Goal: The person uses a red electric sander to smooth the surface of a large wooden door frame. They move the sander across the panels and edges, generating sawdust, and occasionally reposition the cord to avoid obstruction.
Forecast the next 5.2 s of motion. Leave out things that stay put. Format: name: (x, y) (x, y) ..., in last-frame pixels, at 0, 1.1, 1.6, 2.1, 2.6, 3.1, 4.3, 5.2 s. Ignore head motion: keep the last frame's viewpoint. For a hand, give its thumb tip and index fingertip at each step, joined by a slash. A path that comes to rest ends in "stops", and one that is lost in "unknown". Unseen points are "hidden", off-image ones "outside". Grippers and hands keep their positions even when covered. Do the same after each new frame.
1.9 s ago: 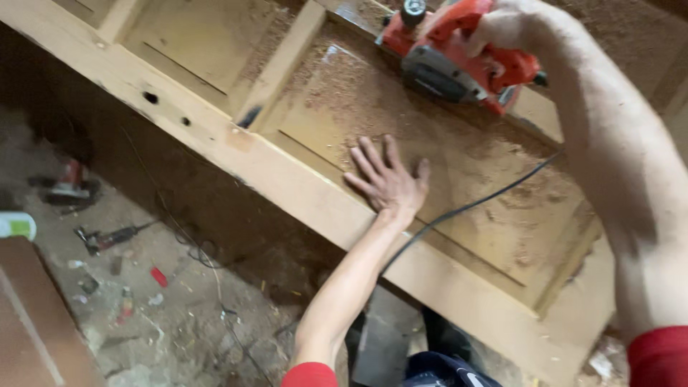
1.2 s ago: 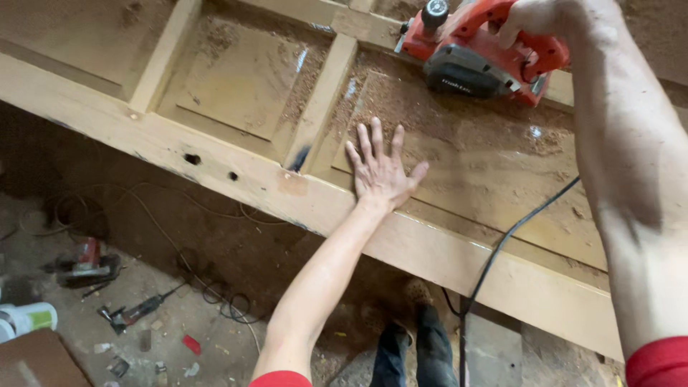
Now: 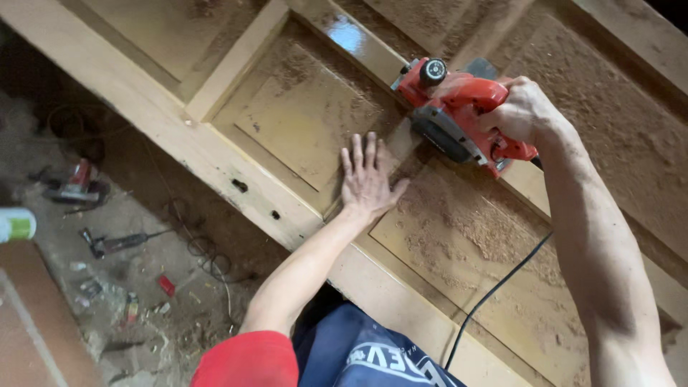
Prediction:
red electric planer (sander): (460, 116) (398, 56) (566, 217) (557, 198) (518, 162) (480, 131) (436, 107) (377, 63)
left hand: (407, 181)/(378, 137) (405, 168)/(385, 137) (401, 165)/(380, 132) (402, 164)/(379, 133) (402, 164)/(380, 132) (402, 166)/(381, 132) (408, 161)/(385, 132) (410, 161)/(391, 132)
right hand: (483, 123)/(481, 105) (406, 62)/(407, 55) (590, 242)/(588, 228) (585, 231)/(581, 218) (551, 188)/(542, 176) (499, 143)/(496, 121) (440, 107)/(450, 97) (380, 52)/(393, 51)

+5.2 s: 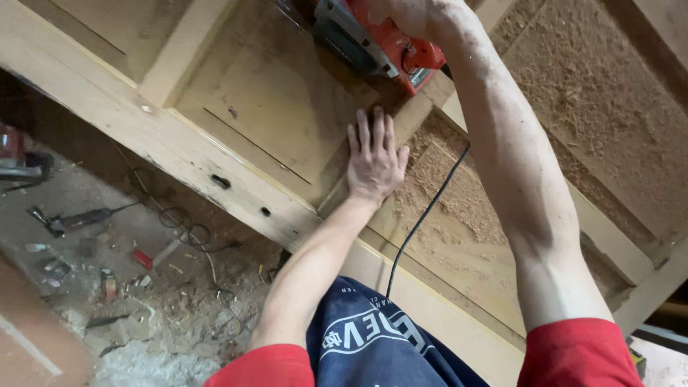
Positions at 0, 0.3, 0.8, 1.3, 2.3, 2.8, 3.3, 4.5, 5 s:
red electric planer (sander): (371, 32) (351, 6) outside outside outside outside outside outside outside
left hand: (407, 148)/(387, 115) (405, 149)/(385, 114) (216, 25)/outside (229, 25)/outside (227, 21)/outside (202, 13)/outside outside outside outside
right hand: (376, 20)/(389, 16) outside outside outside outside outside outside outside outside

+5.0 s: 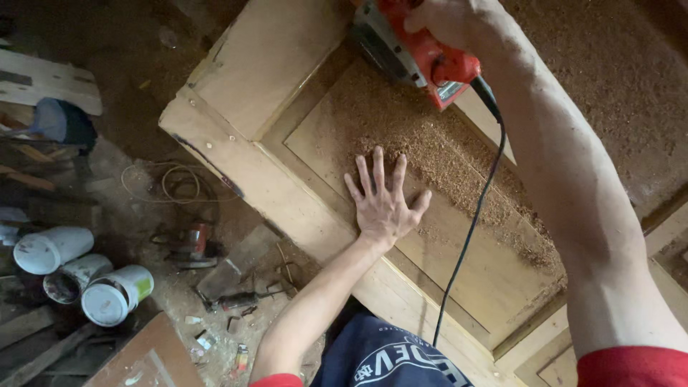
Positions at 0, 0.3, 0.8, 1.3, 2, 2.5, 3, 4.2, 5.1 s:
red electric planer (sander): (411, 43) (407, 41) (395, 24) (538, 349) (525, 357) (474, 299) (436, 268) (475, 279) (429, 218)
left hand: (428, 195)/(401, 153) (426, 196)/(401, 153) (413, 186)/(396, 156) (414, 194)/(394, 160) (384, 256)/(340, 237) (362, 231)/(328, 216) (360, 239)/(332, 224) (380, 239)/(333, 219) (395, 246)/(353, 205)
right hand: (407, 24)/(418, 11) (407, 24)/(418, 10) (400, 3)/outside (549, 365)/(552, 334) (542, 384)/(549, 365) (495, 328)/(498, 310) (454, 292)/(457, 276) (490, 297)/(481, 272) (442, 233)/(447, 214)

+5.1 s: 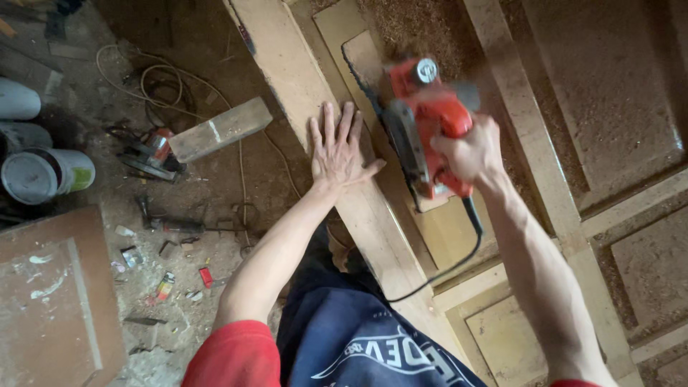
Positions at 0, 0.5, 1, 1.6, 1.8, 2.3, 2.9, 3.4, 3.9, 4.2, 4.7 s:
red electric planer (sander): (428, 127) (390, 37) (484, 195) (478, 148) (465, 117) (486, 158) (486, 171) (463, 110) (440, 59) (465, 101) (497, 198)
left hand: (380, 165)/(355, 111) (380, 157)/(355, 107) (384, 163)/(378, 113) stops
right hand: (436, 141)/(444, 129) (393, 31)/(405, 8) (489, 214)/(491, 192) (486, 171)/(489, 151) (471, 134)/(476, 116) (495, 182)/(493, 161) (493, 197)/(495, 179) (474, 125)/(477, 115) (446, 62)/(451, 39) (471, 117)/(469, 100) (502, 225)/(506, 211)

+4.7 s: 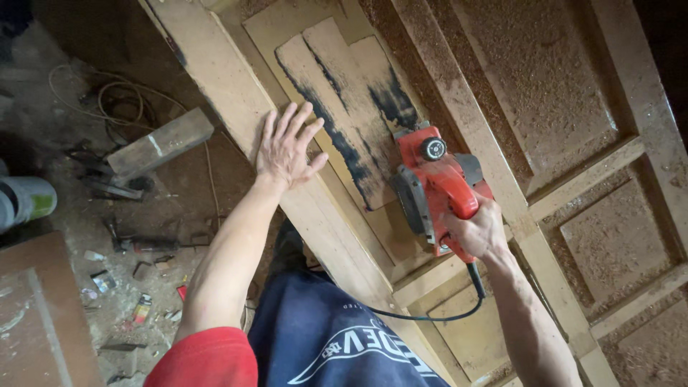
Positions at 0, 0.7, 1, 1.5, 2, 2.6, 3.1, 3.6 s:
red electric planer (sander): (441, 191) (403, 112) (379, 63) (359, 46) (390, 215) (335, 142) (330, 86) (553, 164)
left hand: (323, 156)/(319, 117) (325, 157)/(320, 118) (325, 156)/(321, 118) (320, 150)/(309, 112) (297, 131)/(289, 104) (277, 123)/(266, 101) (300, 131)/(280, 98) (411, 140)/(401, 88)
right hand: (446, 217)/(450, 203) (414, 132)/(417, 124) (387, 72)/(387, 58) (360, 52)/(358, 24) (396, 242)/(397, 223) (342, 158)/(346, 140) (336, 106)/(339, 87) (556, 183)/(558, 167)

